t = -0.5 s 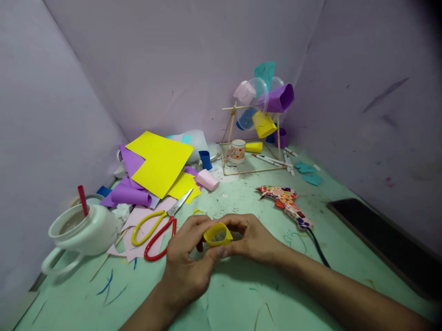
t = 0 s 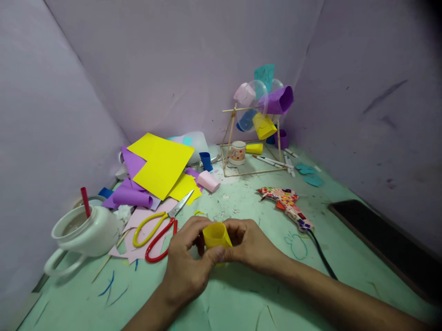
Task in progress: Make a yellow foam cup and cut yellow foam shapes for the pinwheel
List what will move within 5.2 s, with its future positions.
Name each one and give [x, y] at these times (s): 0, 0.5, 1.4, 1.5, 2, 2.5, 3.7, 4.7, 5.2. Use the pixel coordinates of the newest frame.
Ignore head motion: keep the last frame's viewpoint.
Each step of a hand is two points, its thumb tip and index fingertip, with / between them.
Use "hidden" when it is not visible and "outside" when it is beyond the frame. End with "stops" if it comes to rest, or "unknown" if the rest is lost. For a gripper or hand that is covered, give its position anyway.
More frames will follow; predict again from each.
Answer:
yellow foam tube cup: [218, 240] [213, 243] [188, 219] [187, 219] [187, 217] [185, 217] [186, 218] [200, 235] [206, 235]
yellow foam piece with drawn circle and notch: [186, 188] [186, 188] [188, 192] [187, 192] [197, 166] [203, 185] [206, 162] [252, 261] [302, 235]
left hand: [222, 243]/[219, 231] [215, 238]/[214, 232] [185, 212]/[187, 215] [185, 211]/[186, 214] [184, 209]/[185, 213] [184, 209]/[183, 213] [183, 211]/[182, 212] [200, 239]/[196, 222] unknown
right hand: [214, 260]/[211, 240] [222, 222]/[217, 212] [186, 181]/[189, 176] [187, 178]/[190, 174] [201, 162]/[205, 165] [207, 172]/[211, 175] [213, 157]/[217, 160] [281, 273]/[272, 252] [318, 245]/[327, 273]

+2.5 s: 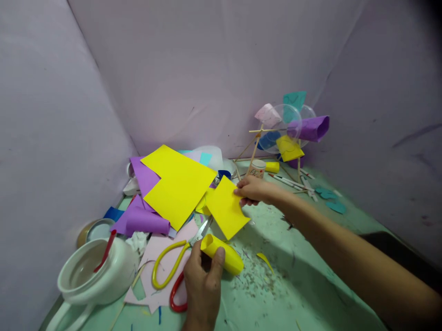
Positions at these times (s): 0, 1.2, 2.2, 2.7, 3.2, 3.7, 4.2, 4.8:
yellow foam tube cup: [222, 254] [224, 256] [249, 282] [259, 285] [268, 288] [336, 323] [338, 318] [336, 294]
yellow foam piece with drawn circle and notch: [227, 208] [233, 184] [301, 309] [352, 278] [329, 305] [326, 296] stops
left hand: [223, 245]/[215, 246] [223, 249]/[215, 245] [249, 288]/[242, 265] unknown
right hand: [231, 193]/[234, 197] [242, 180]/[245, 182] [340, 329]/[320, 297] [376, 294]/[392, 330] [356, 310]/outside outside outside/[348, 291] outside/[333, 267]

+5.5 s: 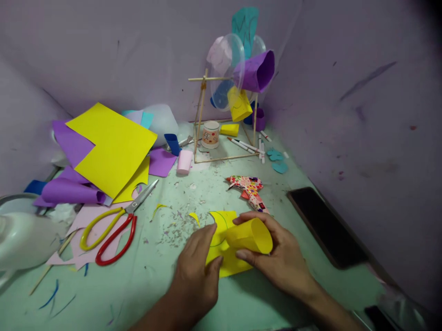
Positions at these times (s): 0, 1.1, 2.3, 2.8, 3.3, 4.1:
yellow foam tube cup: [249, 236] [252, 225] [240, 256] [330, 247] [295, 261] [247, 280]
yellow foam piece with drawn circle and notch: [224, 246] [223, 249] [203, 239] [201, 232] [207, 241] [204, 250]
left hand: [216, 257]/[218, 230] [203, 253]/[207, 271] [195, 271]/[211, 257] [193, 252]/[199, 249] [202, 270]/[215, 261] [206, 291]/[219, 293]
right hand: [235, 251]/[238, 221] [266, 218]/[251, 207] [248, 266]/[235, 234] [343, 251]/[321, 222] unknown

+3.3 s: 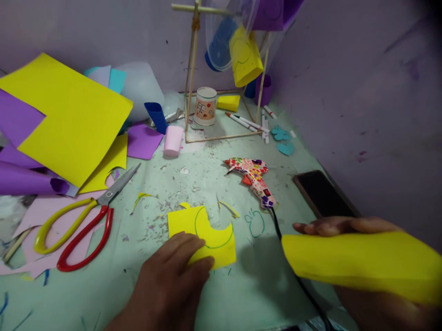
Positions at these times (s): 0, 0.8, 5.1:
yellow foam tube cup: [322, 268] [254, 289] [240, 259]
yellow foam piece with drawn circle and notch: [202, 237] [201, 245] [196, 251]
left hand: [196, 273]/[212, 261] [200, 297]/[216, 295] unknown

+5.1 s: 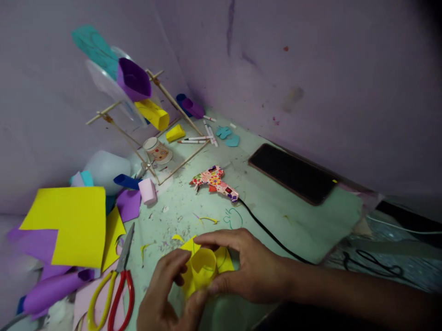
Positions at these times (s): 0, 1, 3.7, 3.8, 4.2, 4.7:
yellow foam tube cup: [203, 268] [206, 281] [196, 269] [198, 268] [197, 274] [200, 277]
scissors with red and yellow handles: [119, 280] [119, 280] [154, 295] [155, 295] [160, 296] [160, 300]
right hand: [207, 293]/[193, 247] [198, 261]/[198, 261] [182, 255]/[193, 256] [184, 254]/[194, 256] [188, 259]/[190, 264] [189, 263]/[190, 266]

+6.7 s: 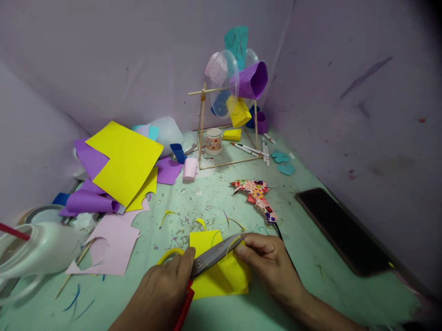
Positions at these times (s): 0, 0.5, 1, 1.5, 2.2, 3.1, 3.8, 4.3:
yellow foam tube cup: [232, 264] [229, 254] [225, 251] [227, 250] [229, 261] [229, 261] [227, 268] [231, 276]
scissors with red and yellow handles: [194, 267] [136, 229] [127, 233] stops
left hand: [177, 278]/[197, 257] [135, 227]/[136, 222] [198, 253]/[207, 237] [207, 246]/[214, 233] [212, 252]/[219, 260] [224, 275]/[223, 267] [215, 273]/[222, 266] [227, 288]/[234, 295]
right hand: [233, 246]/[233, 261] [229, 237]/[224, 243] [228, 240]/[217, 233] [229, 243]/[217, 227] [237, 257]/[213, 237] [213, 291]/[208, 248] [215, 303]/[211, 251] [219, 303]/[211, 264]

